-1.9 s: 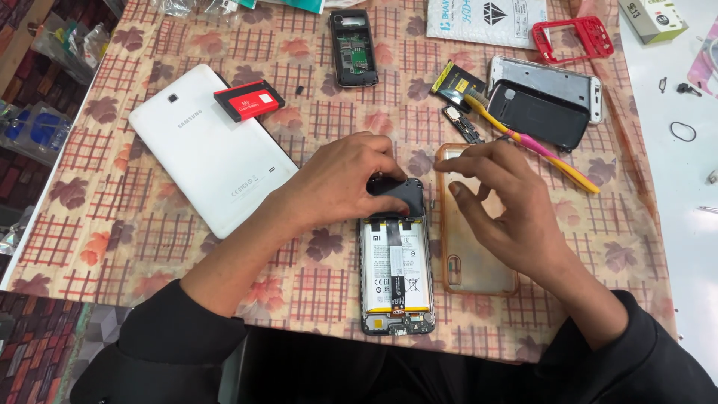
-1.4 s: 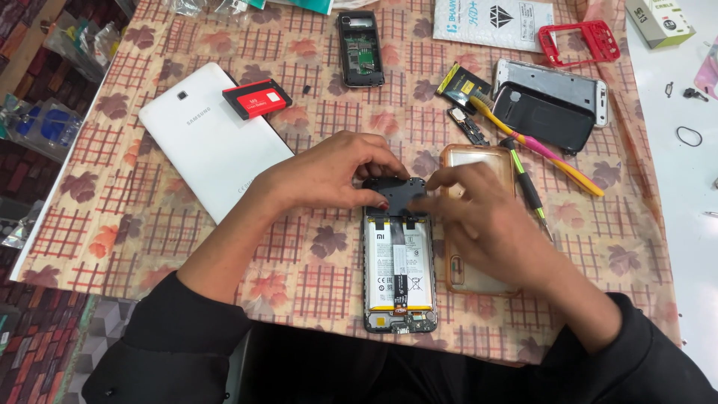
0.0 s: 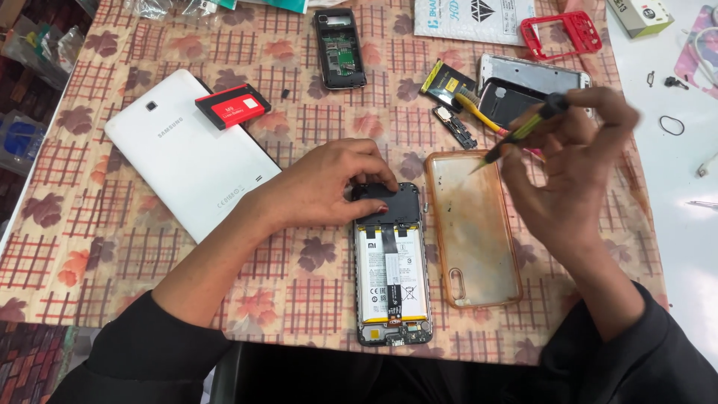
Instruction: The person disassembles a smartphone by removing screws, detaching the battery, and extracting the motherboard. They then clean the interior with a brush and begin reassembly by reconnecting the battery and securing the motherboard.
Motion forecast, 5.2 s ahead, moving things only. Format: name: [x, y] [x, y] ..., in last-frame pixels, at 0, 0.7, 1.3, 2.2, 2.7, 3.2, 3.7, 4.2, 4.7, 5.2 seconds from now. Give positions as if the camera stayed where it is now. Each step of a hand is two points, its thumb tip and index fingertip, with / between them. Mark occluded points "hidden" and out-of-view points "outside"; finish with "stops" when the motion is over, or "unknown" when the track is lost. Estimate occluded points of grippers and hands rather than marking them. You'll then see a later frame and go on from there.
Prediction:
green and black screwdriver: [521, 132] [497, 142] [491, 148] [491, 144] [473, 166] [476, 162] [477, 161] [479, 161] [472, 171] [471, 172]
right hand: [513, 146]/[570, 112] [481, 163]/[538, 120] [476, 165]/[536, 119] [477, 161]/[537, 110] [459, 179]/[518, 148] [462, 180]/[523, 149] [465, 179]/[523, 143] [465, 180]/[528, 142] [457, 187]/[520, 151] [456, 189]/[522, 152]

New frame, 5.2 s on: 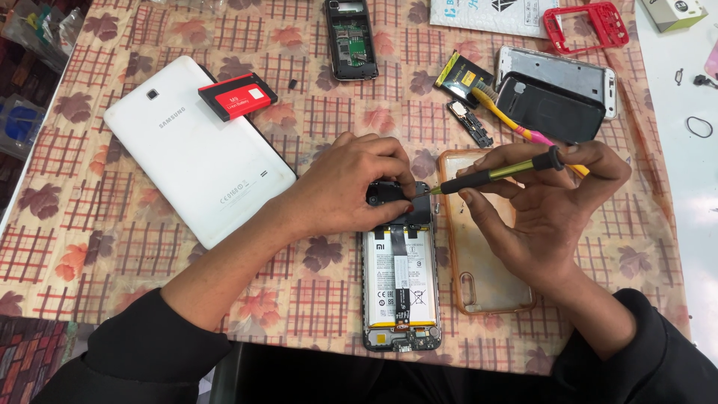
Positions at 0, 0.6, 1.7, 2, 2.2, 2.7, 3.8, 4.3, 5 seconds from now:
green and black screwdriver: [494, 175] [494, 177] [501, 164] [499, 163] [495, 161] [494, 161] [478, 168] [480, 178] [511, 148]
left hand: [403, 213]/[400, 197] [404, 213]/[398, 201] [408, 215]/[406, 198] [409, 216]/[409, 198] [408, 216]/[408, 197] [410, 220]/[410, 200] [409, 219]/[411, 201] [408, 220]/[410, 200] [374, 226]/[391, 197]
right hand: [473, 190]/[550, 156] [474, 194]/[544, 158] [480, 182]/[560, 141] [477, 182]/[557, 135] [475, 180]/[551, 134] [476, 178]/[550, 132] [454, 190]/[514, 158] [447, 187]/[513, 154] [492, 168]/[559, 115]

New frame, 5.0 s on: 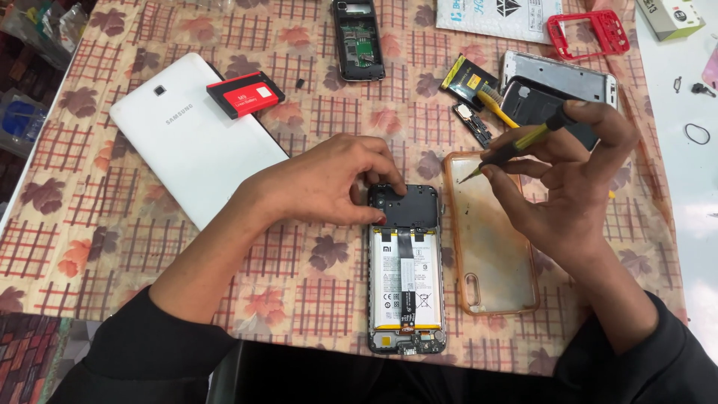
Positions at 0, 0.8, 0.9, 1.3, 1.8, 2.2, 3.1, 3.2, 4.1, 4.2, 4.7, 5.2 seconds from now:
green and black screwdriver: [516, 146] [508, 173] [496, 178] [477, 185] [474, 187] [472, 187] [466, 187] [457, 193] [460, 197] [459, 189] [473, 182] [510, 166]
left hand: [377, 223]/[394, 194] [389, 226]/[410, 198] [390, 226]/[411, 197] [390, 226]/[411, 197] [392, 226]/[413, 201] [396, 226]/[411, 208] [391, 231]/[411, 200] [389, 230]/[412, 197] [391, 211]/[407, 198] stops
right hand: [496, 166]/[566, 113] [473, 189]/[568, 136] [462, 194]/[551, 142] [454, 202]/[531, 156] [453, 204]/[524, 160] [451, 206]/[522, 157] [450, 212]/[507, 167] [443, 211]/[503, 171] [438, 207]/[504, 178] [445, 211]/[504, 176] [457, 188]/[543, 133] [497, 191]/[542, 125]

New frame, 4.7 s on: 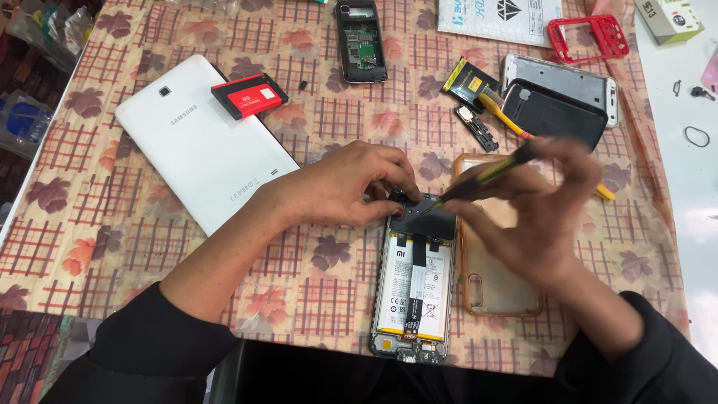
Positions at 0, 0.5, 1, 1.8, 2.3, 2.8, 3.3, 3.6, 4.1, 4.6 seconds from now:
green and black screwdriver: [478, 182] [513, 167] [516, 169] [439, 186] [442, 186] [440, 186] [426, 202] [432, 211] [433, 214] [432, 218]
right hand: [462, 189]/[547, 134] [501, 192]/[545, 127] [500, 194]/[556, 128] [427, 207]/[484, 146] [431, 207]/[489, 145] [428, 207]/[483, 147] [424, 224]/[461, 174] [412, 226]/[472, 195] [416, 226]/[470, 203] [417, 226]/[470, 207]

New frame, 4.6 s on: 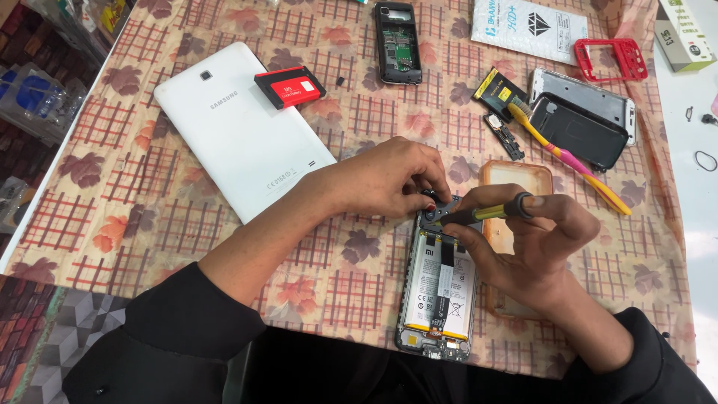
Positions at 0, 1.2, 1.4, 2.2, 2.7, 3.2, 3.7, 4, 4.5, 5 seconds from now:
green and black screwdriver: [475, 215] [471, 216] [470, 223] [549, 156] [542, 138] [532, 192] [477, 269] [477, 275] [475, 275] [470, 276]
opened smartphone with white battery: [441, 278] [441, 279] [442, 279] [440, 274] [436, 239] [438, 234] stops
translucent orange phone case: [519, 240] [519, 240] [519, 240] [538, 252] [554, 264] stops
small black speaker module: [504, 137] [504, 137] [504, 137] [504, 137] [499, 136] [475, 207] [433, 298] stops
left hand: [430, 211]/[446, 201] [427, 211]/[441, 202] [433, 219]/[446, 201] [443, 238]/[475, 172] [443, 207]/[458, 159] [436, 176]/[437, 162] [426, 179]/[421, 172] [424, 178]/[418, 172] [419, 179]/[412, 172] [415, 178]/[408, 171]
right hand: [453, 223]/[521, 206] [451, 228]/[516, 203] [443, 228]/[514, 205] [526, 175]/[586, 122] [514, 166]/[524, 142] [510, 213]/[505, 208] [476, 304]/[456, 288] [474, 306]/[452, 290] [467, 304]/[451, 294] [460, 306]/[440, 290]

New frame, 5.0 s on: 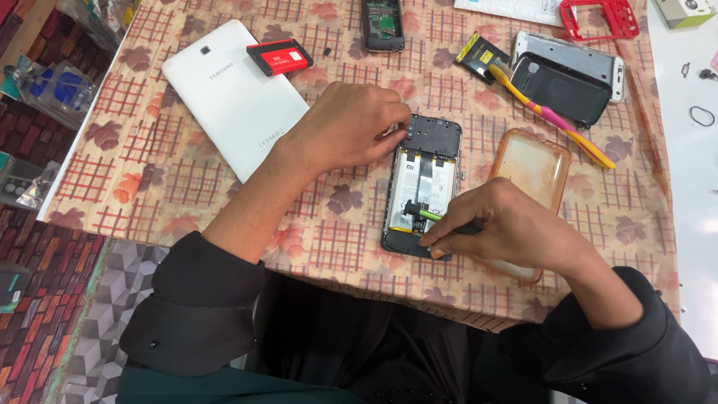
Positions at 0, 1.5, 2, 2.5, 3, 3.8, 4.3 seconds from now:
green and black screwdriver: [451, 221] [434, 236] [433, 228] [434, 217] [432, 214] [429, 211] [428, 207]
left hand: [400, 134]/[394, 128] [396, 227]/[397, 209] [386, 250]/[390, 218] [387, 251]/[390, 218] [385, 250]/[389, 220] [382, 248]/[388, 218] [375, 217]/[386, 196]
right hand: [441, 250]/[422, 235] [447, 262]/[427, 255] [442, 260]/[429, 249] [438, 256]/[411, 231] [435, 258]/[414, 233] [427, 259]/[408, 228] [419, 263]/[414, 228]

